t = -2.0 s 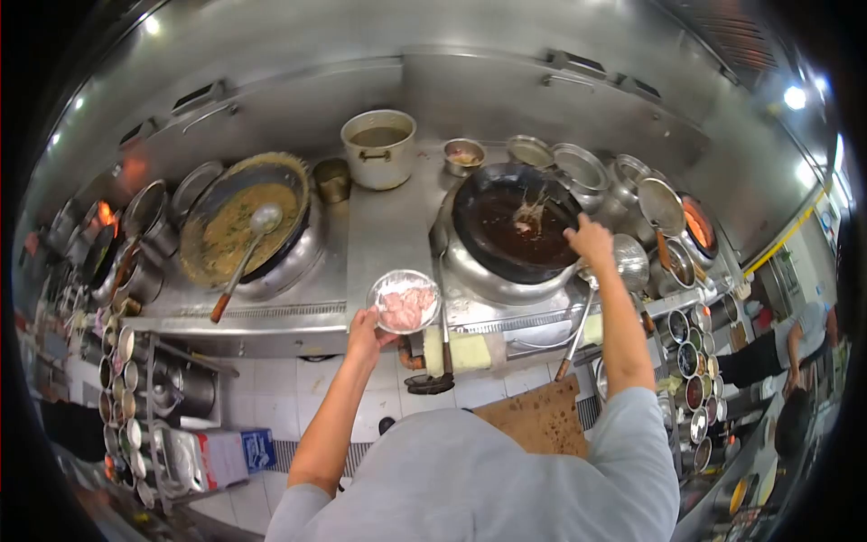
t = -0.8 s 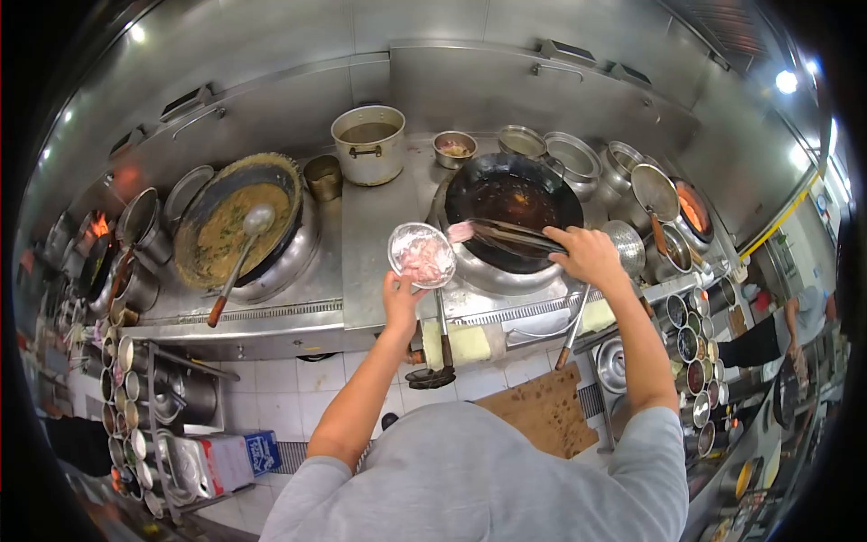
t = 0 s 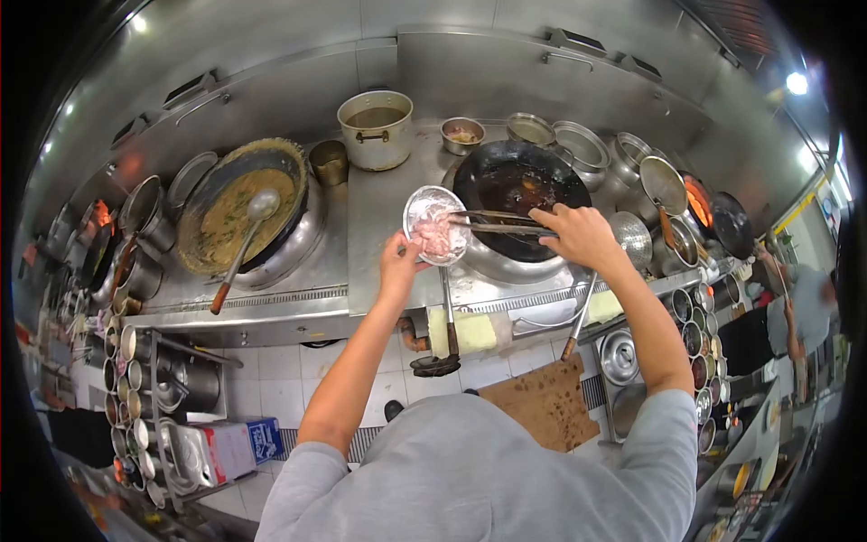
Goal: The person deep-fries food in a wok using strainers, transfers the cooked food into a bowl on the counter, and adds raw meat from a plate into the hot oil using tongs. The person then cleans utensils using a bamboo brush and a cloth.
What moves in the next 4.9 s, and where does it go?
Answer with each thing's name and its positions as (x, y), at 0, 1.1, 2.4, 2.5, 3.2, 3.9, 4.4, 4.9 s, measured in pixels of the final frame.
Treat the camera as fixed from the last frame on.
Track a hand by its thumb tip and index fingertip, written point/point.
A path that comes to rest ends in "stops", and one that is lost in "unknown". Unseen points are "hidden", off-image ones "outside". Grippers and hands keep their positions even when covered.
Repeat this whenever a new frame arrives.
small steel plate: (436, 225) (434, 263) (461, 265) (461, 265) (429, 235) (444, 255) (444, 222) (462, 245)
metal tongs: (501, 221) (520, 221) (539, 214) (535, 205) (507, 227) (557, 217) (507, 227) (545, 201)
raw meat pieces: (433, 234) (433, 275) (460, 281) (459, 280) (425, 246) (438, 271) (432, 235) (447, 269)
left hand: (417, 237)/(411, 247) (415, 274)/(413, 281) (434, 268)/(432, 277) (436, 269)/(434, 278) (411, 246)/(409, 255) (422, 261)/(420, 271) (428, 236)/(423, 247) (439, 251)/(436, 261)
right hand: (547, 241)/(540, 210) (559, 239)/(554, 213) (561, 231)/(566, 216) (550, 226)/(558, 214) (551, 250)/(547, 221) (574, 238)/(581, 225) (545, 248)/(541, 220) (571, 220)/(573, 199)

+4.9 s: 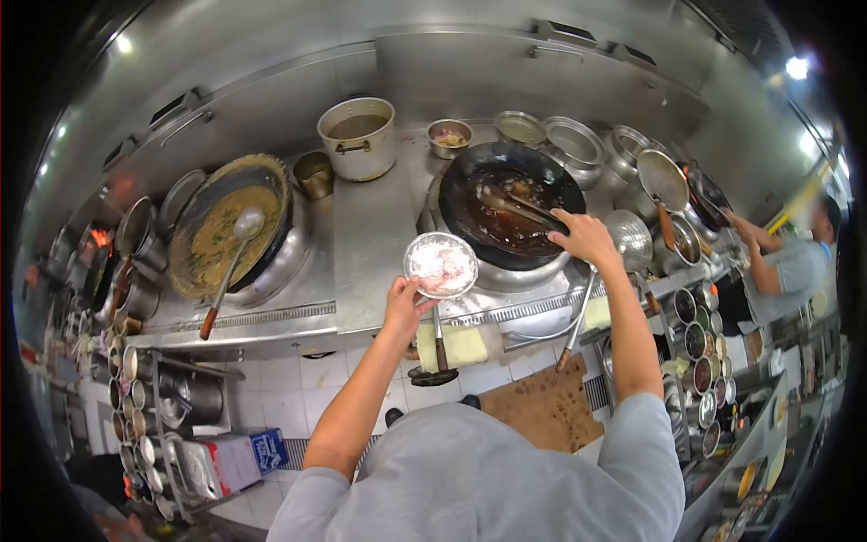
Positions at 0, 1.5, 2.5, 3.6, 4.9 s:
small steel plate: (440, 264) (413, 254) (515, 400) hidden hidden
metal tongs: (528, 213) (509, 215) (524, 444) (642, 461) (468, 514)
raw meat pieces: (433, 283) (468, 203) (507, 205) stops
left hand: (416, 272)/(414, 283) (387, 261)/(383, 271) (497, 380)/(496, 377) (505, 444)/(500, 438) (479, 501)/(472, 507)
right hand: (557, 232)/(559, 209) (546, 238)/(542, 209) (523, 474)/(525, 462) (630, 479)/(624, 478) (576, 323)/(569, 326)

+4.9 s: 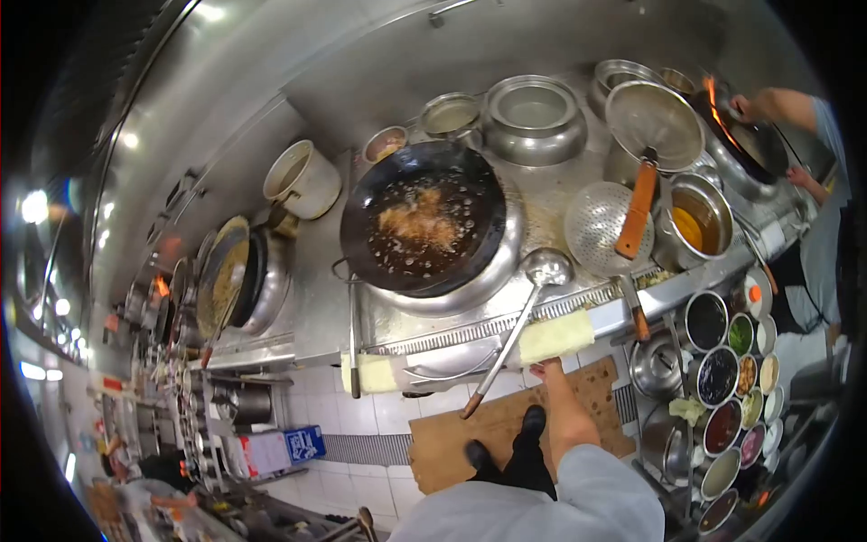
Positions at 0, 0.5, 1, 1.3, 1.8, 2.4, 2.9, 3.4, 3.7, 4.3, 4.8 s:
metal tongs: (367, 524) (357, 506) (339, 478) (337, 455) (340, 452) (360, 481) (331, 456) (320, 495) (322, 490) (318, 458) (330, 432)
mesh strainer with wooden handle: (653, 135) (653, 135) (653, 135) (653, 135) (653, 135) (637, 95) (368, 166) (399, 220) stops
long steel ladle: (515, 329) (515, 329) (515, 329) (515, 329) (515, 329) (515, 329) (515, 329) (515, 329) (515, 329) (522, 337) (552, 107)
left hand: (382, 518)/(377, 520) (376, 521)/(365, 522) (354, 489)/(344, 488) (351, 470)/(343, 469) (359, 460)/(353, 459) (377, 491)/(369, 494) (344, 464)/(341, 466) (335, 487)/(334, 490) (331, 487)/(329, 491) (336, 464)/(334, 468) (348, 443)/(346, 450)
right hand: (542, 344)/(538, 346) (536, 344)/(533, 347) (528, 372)/(528, 374) (494, 382)/(481, 382) (628, 283)/(613, 274) (602, 213)/(603, 207) (291, 319)/(300, 314) (296, 311)/(305, 306) (291, 319)/(310, 299) (502, 382)/(513, 379) (539, 169)/(544, 176)

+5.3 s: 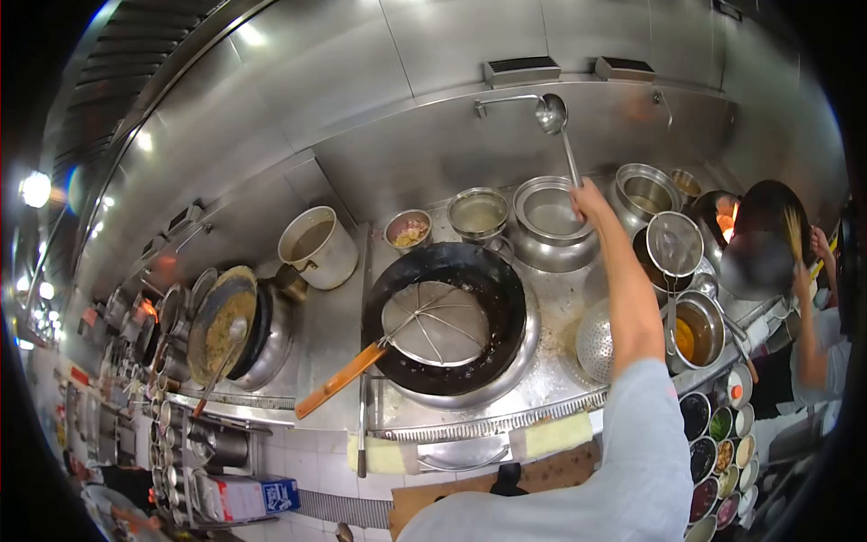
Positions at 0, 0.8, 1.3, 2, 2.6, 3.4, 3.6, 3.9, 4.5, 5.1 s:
metal tongs: (344, 533) (372, 525) (395, 517) (476, 501) (521, 426) (553, 387) (552, 376) (554, 375) (507, 418) (528, 409)
long steel ladle: (566, 149) (572, 267) (566, 392) (612, 479) (605, 476) (616, 463) (620, 449) (629, 384) (623, 409) (595, 367)
left hand: (363, 527)/(364, 535) (357, 514)/(360, 498) (383, 510)/(385, 493) (490, 512)/(492, 503) (539, 445)/(549, 434) (553, 409)/(551, 396) (560, 386)/(550, 380) (559, 378)/(554, 385) (503, 442)/(500, 427) (518, 436)/(510, 432)
right hand: (573, 188)/(576, 188) (584, 282)/(583, 291) (590, 431)/(568, 430) (627, 518)/(614, 520) (620, 531)/(608, 525) (624, 524)/(621, 515) (625, 506)/(624, 496) (621, 470)/(642, 441) (609, 486)/(629, 463) (596, 451)/(612, 425)

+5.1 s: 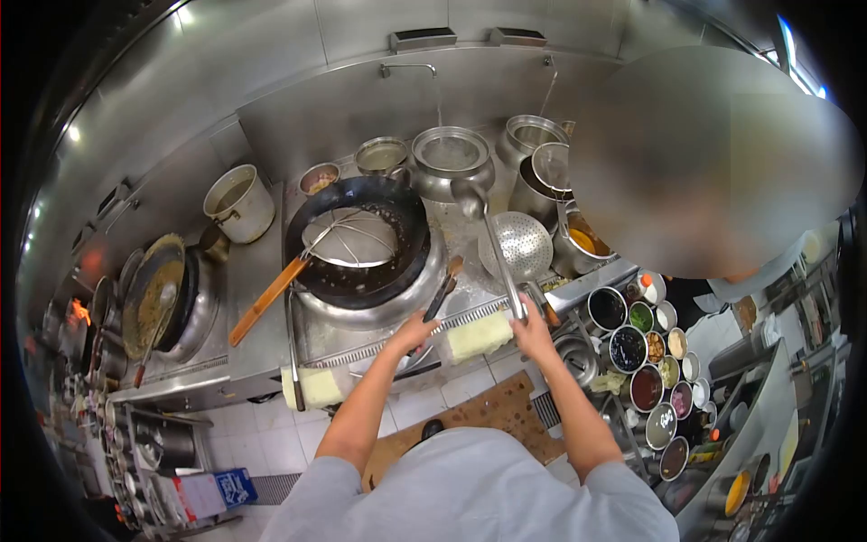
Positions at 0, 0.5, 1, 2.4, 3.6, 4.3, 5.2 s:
metal tongs: (442, 293) (431, 308) (403, 325) (334, 365) (412, 333) (479, 348) (515, 385)
long steel ladle: (493, 244) (483, 161) (462, 171) (409, 352) (512, 265) (512, 276) (512, 276)
left hand: (438, 319)/(430, 320) (429, 330)/(411, 330) (403, 351)/(382, 350) (329, 385)/(314, 377) (408, 363)/(389, 356) (476, 351)/(477, 361) (514, 390)/(510, 396)
right hand: (513, 315)/(522, 290) (490, 189)/(494, 182) (481, 172)/(486, 178) (410, 401)/(417, 399) (540, 319)/(536, 293) (540, 527)/(547, 523) outside

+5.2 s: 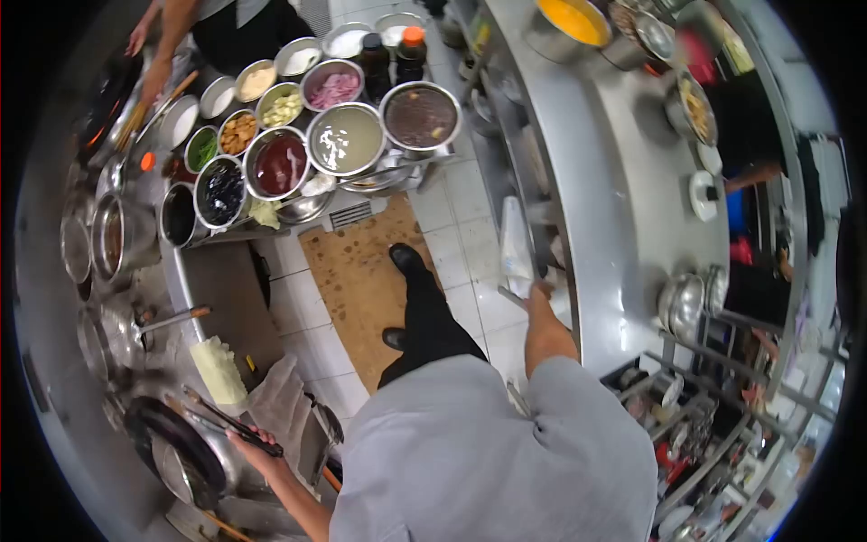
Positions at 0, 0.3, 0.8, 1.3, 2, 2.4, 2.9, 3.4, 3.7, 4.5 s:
metal tongs: (224, 423) (219, 416) (210, 464) (188, 463) (189, 443) (168, 421) (180, 428) (189, 415) (182, 412) (178, 409)
bamboo wok brush: hidden hidden (446, 327) (87, 389) (87, 352) (103, 383) (177, 406) (151, 387) (162, 388) (142, 388)
left hand: (226, 431)/(239, 419) (225, 420)/(238, 418) (225, 473)/(238, 466) (215, 479)/(224, 473) (201, 454)/(214, 453) (185, 424)/(192, 425) (196, 433)/(204, 435) (194, 420)/(208, 425) (195, 414)/(193, 416) (205, 427)/(186, 415)
right hand: (535, 276)/(545, 284) (542, 272)/(548, 267) (467, 315)/(457, 320) (102, 388)/(102, 376) (88, 344)/(83, 337) (104, 375)/(96, 361) (176, 394)/(159, 381) (164, 387)/(149, 367) (172, 384)/(164, 361) (152, 381)/(145, 381)

